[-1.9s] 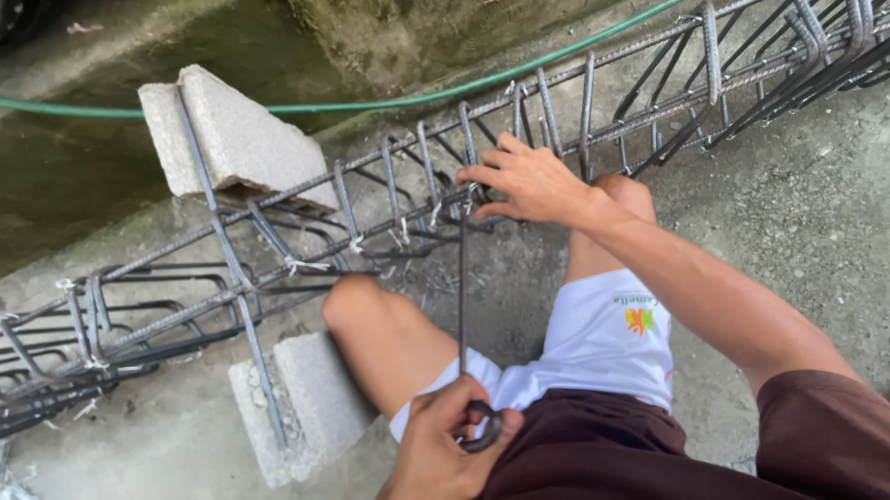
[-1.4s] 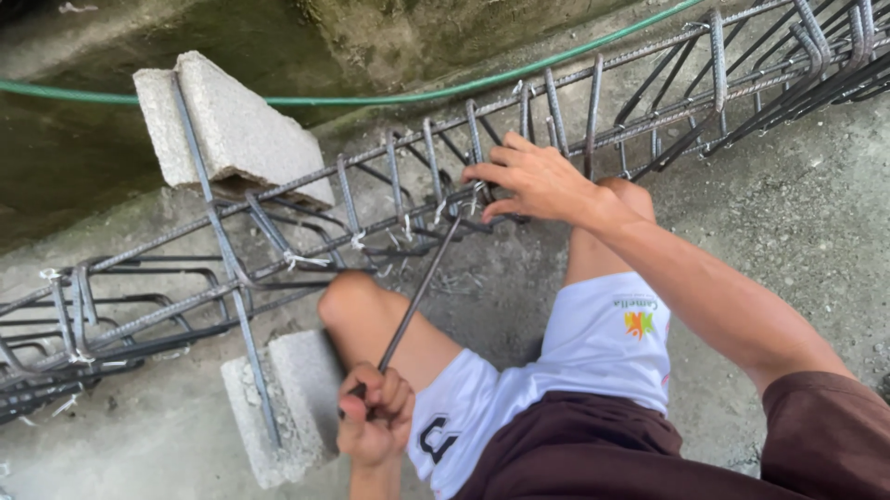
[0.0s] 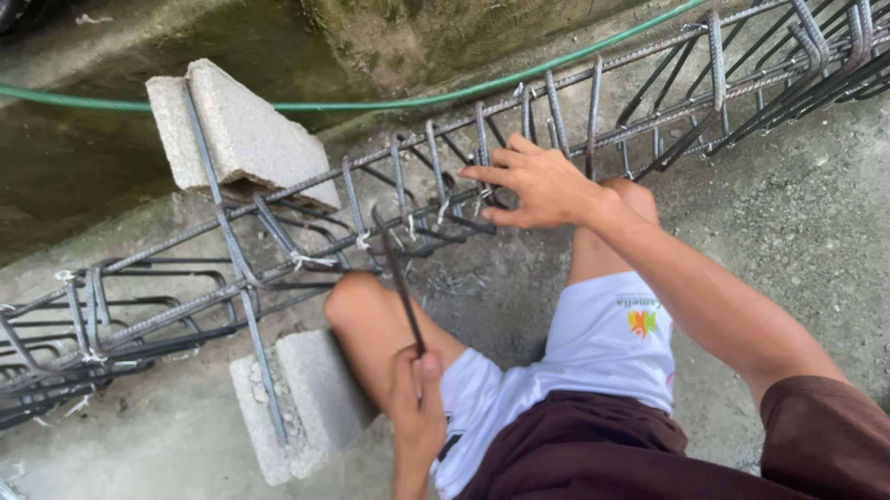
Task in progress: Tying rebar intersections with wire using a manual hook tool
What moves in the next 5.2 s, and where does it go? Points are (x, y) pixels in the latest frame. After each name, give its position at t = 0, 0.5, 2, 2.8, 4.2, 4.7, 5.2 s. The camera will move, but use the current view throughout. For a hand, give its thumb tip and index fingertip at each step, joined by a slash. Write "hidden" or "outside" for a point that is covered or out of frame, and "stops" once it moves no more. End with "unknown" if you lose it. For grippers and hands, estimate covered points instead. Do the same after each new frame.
metal rebar tying hook: (407, 306) (405, 352) (314, 403) (356, 399) (472, 262) (449, 277) (444, 277)
short tie wire: hidden hidden hidden hidden (513, 273) (503, 287) (493, 303)
left hand: (433, 362)/(435, 353) (442, 302)/(443, 285) (363, 406)/(387, 418) (392, 414)/(415, 425) (494, 310)/(488, 306) (507, 313)/(511, 320) (505, 316)/(502, 314)
right hand: (489, 211)/(464, 168) (494, 200)/(471, 182) (481, 283)/(469, 270) (499, 304)/(494, 302) (510, 280)/(498, 256) (538, 247)/(546, 276) (537, 233)/(546, 261)

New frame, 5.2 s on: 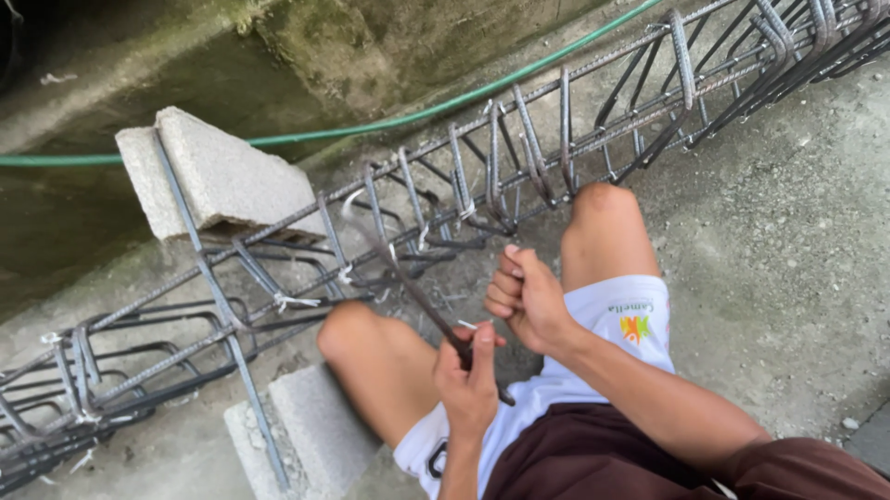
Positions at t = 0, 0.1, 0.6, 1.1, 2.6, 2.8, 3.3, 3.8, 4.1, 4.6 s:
metal rebar tying hook: (424, 303) (426, 296) (407, 283) (448, 223) (445, 220) (433, 265) (456, 290) (499, 331) (496, 345) (494, 345)
short tie wire: (476, 324) (498, 307) (481, 288) (488, 238) hidden (493, 249) (521, 217) (515, 205) (513, 209) (557, 211)
left hand: (489, 336)/(486, 333) (481, 334)/(479, 333) (463, 319)/(461, 320) (479, 260)/(474, 268) (474, 249)/(470, 261) (476, 278)/(477, 292) (473, 339)/(471, 306) (501, 382)/(520, 343) (484, 391)/(521, 358) (489, 365)/(495, 380)
right hand: (512, 249)/(524, 277) (513, 237)/(482, 256) (496, 211)/(500, 149) (494, 217)/(499, 150) (521, 187)/(520, 158) (522, 244)/(523, 230) (526, 232)/(510, 246) (522, 224)/(510, 239) (519, 227)/(509, 243) (560, 218)/(545, 230)

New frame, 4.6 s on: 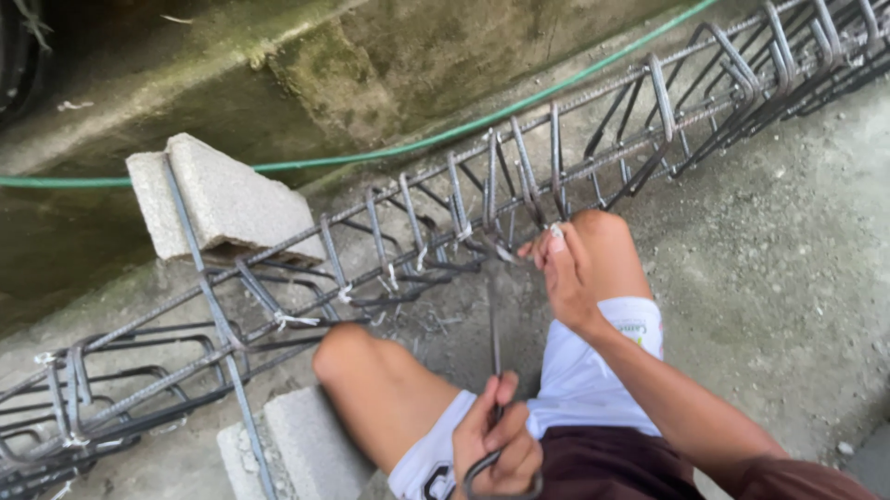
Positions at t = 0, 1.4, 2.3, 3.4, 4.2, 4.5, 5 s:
metal rebar tying hook: (495, 364) (496, 194) (526, 161) (538, 197) (532, 227) (498, 258) (496, 262)
short tie wire: (553, 232) (548, 222) hidden hidden hidden (538, 189) (537, 191)
left hand: (491, 385)/(497, 400) (527, 232)/(531, 240) (536, 203)/(532, 205) (540, 229)/(538, 227) (529, 271)/(521, 245) (487, 309)/(485, 272) (480, 309)/(484, 277)
right hand: (557, 239)/(543, 251) (552, 175)/(566, 154) (545, 181)/(564, 155) (540, 188)/(554, 158) (538, 225)/(533, 232) stops

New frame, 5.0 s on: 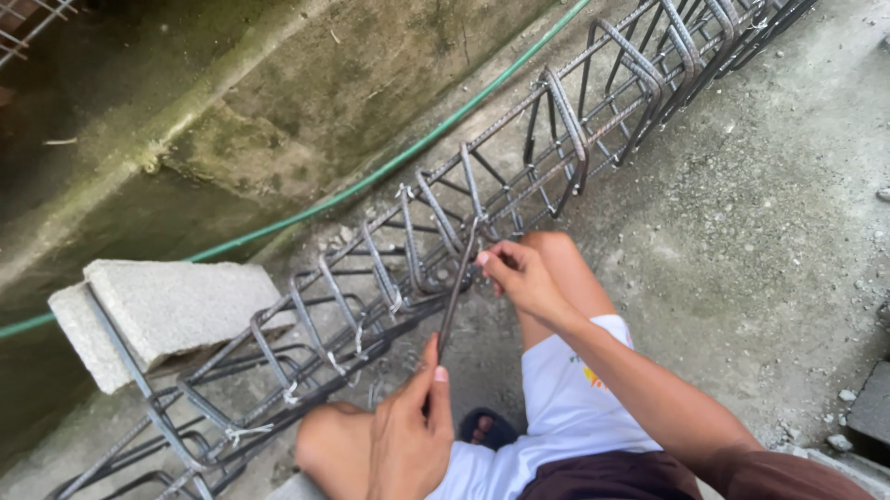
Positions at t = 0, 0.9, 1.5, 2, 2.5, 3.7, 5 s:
metal rebar tying hook: (446, 326) (483, 348) (518, 351) (521, 352) (537, 366) (531, 365) (555, 353)
short tie wire: (481, 225) (491, 238) (487, 241) (491, 237) (496, 236) (500, 236) (493, 234)
left hand: (439, 382)/(438, 344) (475, 423)/(466, 366) (551, 413)/(525, 367) (564, 446)/(536, 411) (545, 444)/(535, 410) (583, 462)/(535, 417) (575, 480)/(577, 396)
right hand: (484, 261)/(482, 269) (510, 249)/(503, 259) (504, 243)/(504, 257) (506, 240)/(497, 256) (507, 243)/(505, 257) (511, 232)/(496, 241) (503, 223)/(502, 233)

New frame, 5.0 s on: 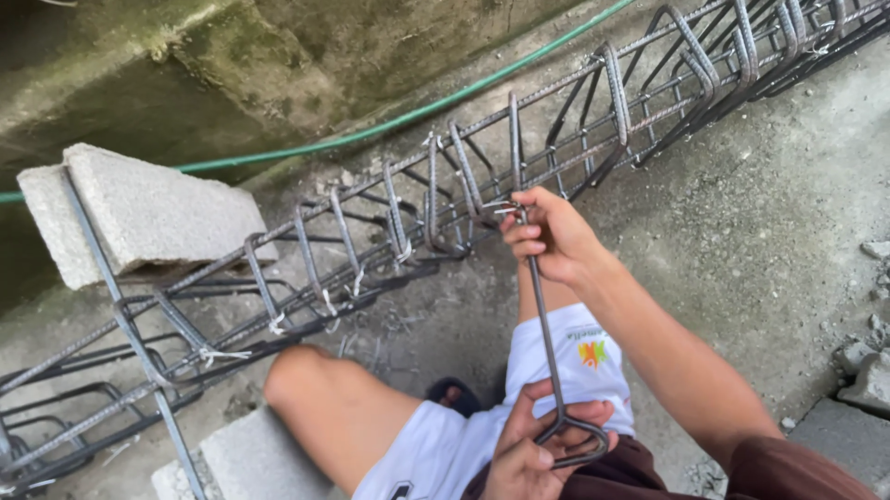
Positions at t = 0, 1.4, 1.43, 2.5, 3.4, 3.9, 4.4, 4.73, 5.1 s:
metal rebar tying hook: (547, 340) (548, 336) (549, 336) (498, 337) (490, 326) (513, 328) (520, 333) (518, 327) (509, 320)
left hand: (542, 466)/(558, 387) (618, 451)/(596, 440) (615, 457)/(593, 443) (465, 440)/(486, 415) (441, 384)/(464, 379) (540, 421)/(507, 377) (542, 439)/(530, 390) (525, 452)/(528, 396) (515, 388)/(512, 385)
right hand: (522, 199)/(519, 210) (526, 217)/(516, 213) (527, 217)/(516, 212) (510, 238)/(511, 224) (522, 246)/(526, 223) (525, 246)/(528, 220) (507, 235)/(541, 167) (519, 232)/(532, 185) (525, 238)/(533, 190)

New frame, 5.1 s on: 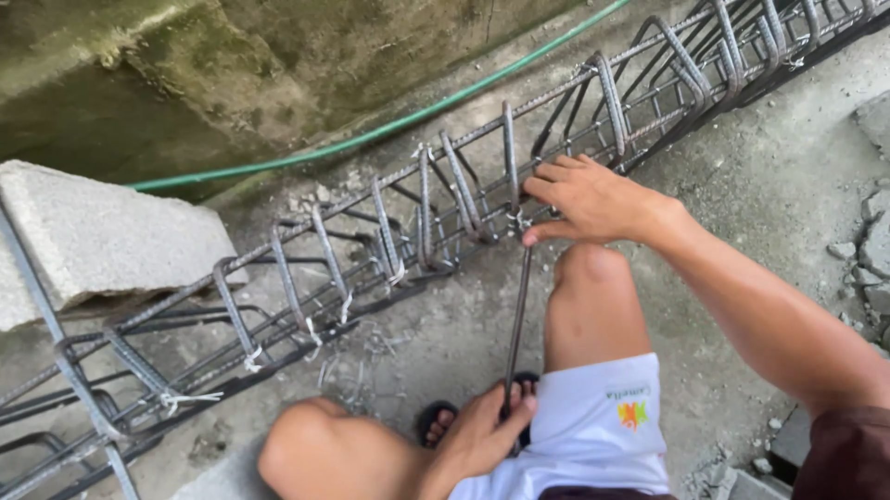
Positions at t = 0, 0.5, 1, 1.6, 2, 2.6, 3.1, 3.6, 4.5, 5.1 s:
metal rebar tying hook: (516, 333) (474, 345) (493, 317) (461, 324) (452, 345) (454, 359) (449, 336) (461, 310) (495, 293) (485, 341)
short tie wire: (516, 218) (521, 240) (530, 223) stops
left hand: (528, 407)/(523, 403) (478, 372)/(443, 421) (497, 314)/(508, 330) (477, 321)/(464, 328) (469, 340)/(475, 339) (460, 401)/(439, 363) (467, 357)/(469, 354) (483, 320)/(482, 319) (495, 317)/(489, 320) (483, 345)/(479, 340)
right hand: (530, 244)/(535, 192) (544, 256)/(536, 194) (537, 277)/(533, 225) (547, 231)/(558, 195) (559, 234)/(574, 191) (552, 232)/(566, 178) (535, 241)/(543, 183) (537, 241)/(533, 194) (533, 232)/(536, 198) (549, 221)/(540, 191)

